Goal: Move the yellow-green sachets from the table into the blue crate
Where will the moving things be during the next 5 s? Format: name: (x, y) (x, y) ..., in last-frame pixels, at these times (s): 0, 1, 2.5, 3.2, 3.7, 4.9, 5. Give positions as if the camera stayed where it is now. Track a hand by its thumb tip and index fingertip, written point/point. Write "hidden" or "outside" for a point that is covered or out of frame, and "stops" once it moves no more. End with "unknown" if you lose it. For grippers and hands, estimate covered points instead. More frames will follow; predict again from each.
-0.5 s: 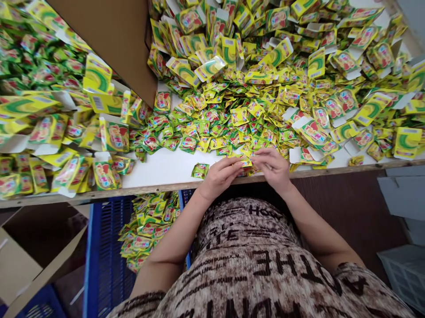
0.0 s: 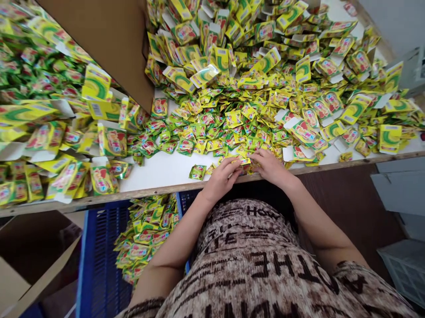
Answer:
small yellow-green carton: hidden hidden (246, 162) (255, 157) (253, 162) (257, 162) (258, 163)
bunch of yellow-green sachets: hidden (257, 144) (246, 143) hidden hidden hidden hidden
right hand: (254, 168)/(247, 160) (251, 144)/(258, 142) (249, 147)/(247, 140) (262, 160)/(260, 164) (257, 164)/(257, 167) (261, 154)/(259, 152) (262, 155)/(259, 152)

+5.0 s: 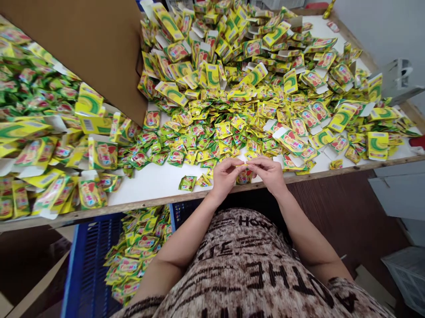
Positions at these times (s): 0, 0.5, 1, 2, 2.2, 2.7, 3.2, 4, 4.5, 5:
small yellow-green carton: (244, 174) (247, 174) (117, 256) hidden hidden hidden hidden hidden hidden hidden
small yellow-green carton: (293, 162) (293, 162) (293, 162) (293, 162) (293, 162) (293, 162) (293, 162) (293, 162) (288, 164) (223, 156)
bunch of yellow-green sachets: hidden hidden (204, 179) (229, 169) (231, 167) (226, 167) (213, 179) (228, 174) (309, 168) (288, 164)
left hand: (246, 167)/(243, 165) (247, 178)/(251, 171) (107, 252)/(107, 249) (227, 170)/(221, 171) (234, 172)/(230, 167) (226, 170)/(222, 166) (200, 181)/(192, 183) (233, 184)/(226, 171) (295, 179)/(290, 173) (226, 156)/(218, 157)
right hand: (248, 166)/(246, 164) (251, 174)/(248, 170) (201, 183)/(202, 176) (232, 169)/(234, 167) (233, 169)/(235, 166) (223, 174)/(227, 171) (212, 181)/(213, 180) (227, 177)/(230, 175) (305, 175)/(305, 160) unknown

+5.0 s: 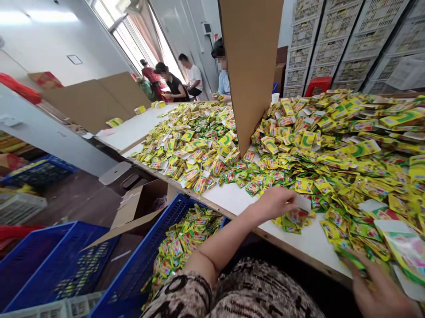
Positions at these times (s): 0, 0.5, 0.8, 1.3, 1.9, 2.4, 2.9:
small yellow-green carton: (298, 210) (312, 235) (313, 239) (318, 241) (325, 247) (320, 245) (319, 242)
bunch of yellow-green sachets: (407, 278) (364, 247) (325, 233) (325, 238) hidden hidden hidden
left hand: (304, 212)/(295, 209) (313, 236)/(311, 223) (316, 241)/(308, 227) (324, 251)/(319, 227) (327, 254)/(333, 243) (316, 240)/(322, 236) (318, 233)/(317, 226)

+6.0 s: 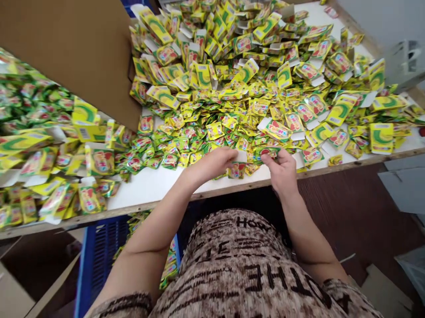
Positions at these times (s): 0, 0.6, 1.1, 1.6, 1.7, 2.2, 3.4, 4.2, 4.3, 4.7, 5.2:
small yellow-green carton: (237, 165) (231, 174) (234, 176) (235, 173) (235, 172) (235, 172) (242, 172) (243, 170) (243, 171) (161, 242) hidden
bunch of yellow-green sachets: (267, 154) (242, 158) hidden hidden hidden hidden hidden hidden hidden hidden hidden
left hand: (236, 163)/(233, 166) (235, 171)/(237, 171) (237, 175)/(242, 170) (245, 177)/(244, 173) (243, 174)/(245, 171) (240, 169)/(239, 166) (242, 175)/(241, 160) (244, 177)/(249, 165) (243, 176)/(247, 164) (170, 232)/(172, 229) (128, 231)/(132, 222)
right hand: (260, 157)/(261, 151) (243, 159)/(239, 157) (246, 169)/(243, 173) (241, 173)/(239, 176) (246, 167)/(243, 167) (245, 167)/(244, 165) (249, 170)/(246, 165) (267, 163)/(262, 157) (274, 160)/(270, 154) (255, 157)/(258, 155) (254, 155)/(263, 154)

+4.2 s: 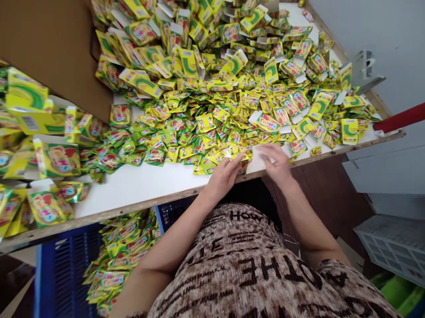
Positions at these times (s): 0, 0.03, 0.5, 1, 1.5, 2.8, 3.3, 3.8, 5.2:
small yellow-green carton: (243, 160) (243, 160) (155, 244) hidden hidden hidden hidden hidden hidden
small yellow-green carton: (266, 123) (266, 123) (266, 123) (266, 123) (266, 123) (266, 123) (256, 135) (238, 155) (223, 167)
bunch of yellow-green sachets: hidden hidden (253, 146) (257, 148) (242, 146) (264, 145) (283, 148) (247, 140) (221, 158)
left hand: (240, 168)/(245, 155) (239, 167)/(243, 155) (163, 233)/(163, 229) (108, 239)/(111, 229) (234, 147)/(237, 140) (258, 149)/(254, 137) (254, 132)/(245, 134) (232, 154)/(236, 153) (231, 166)/(228, 162)
right hand: (262, 154)/(256, 148) (267, 150)/(263, 146) (247, 149)/(250, 148) (248, 146)/(256, 145) (237, 145)/(244, 146) (261, 146)/(263, 146) (281, 147)/(283, 146) (240, 140)/(240, 137) (223, 156)/(222, 159)

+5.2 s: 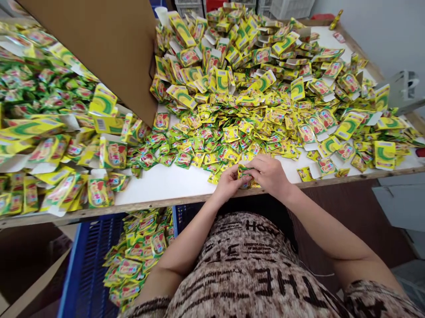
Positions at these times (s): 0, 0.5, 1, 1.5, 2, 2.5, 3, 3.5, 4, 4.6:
small yellow-green carton: (246, 178) (247, 175) (248, 176) (251, 181) (250, 177) (247, 179) (256, 178) (184, 230) hidden hidden
small yellow-green carton: (325, 164) (325, 164) (325, 164) (325, 164) (325, 164) (325, 164) (322, 166) (262, 165) (237, 161) (199, 174)
left hand: (253, 178)/(249, 174) (252, 179)/(250, 174) (244, 172)/(250, 168) (250, 183)/(251, 171) (248, 168)/(248, 163) (248, 178)/(250, 169) (254, 179)/(260, 170) (188, 224)/(189, 214) (133, 221)/(142, 215) (206, 167)/(204, 163)
right hand: (246, 168)/(245, 170) (244, 185)/(243, 179) (256, 173)/(250, 175) (251, 179)/(250, 177) (250, 168)/(250, 165) (253, 174)/(248, 170) (317, 165)/(324, 160) (259, 173)/(264, 158) (232, 174)/(239, 159) (249, 176)/(251, 169)

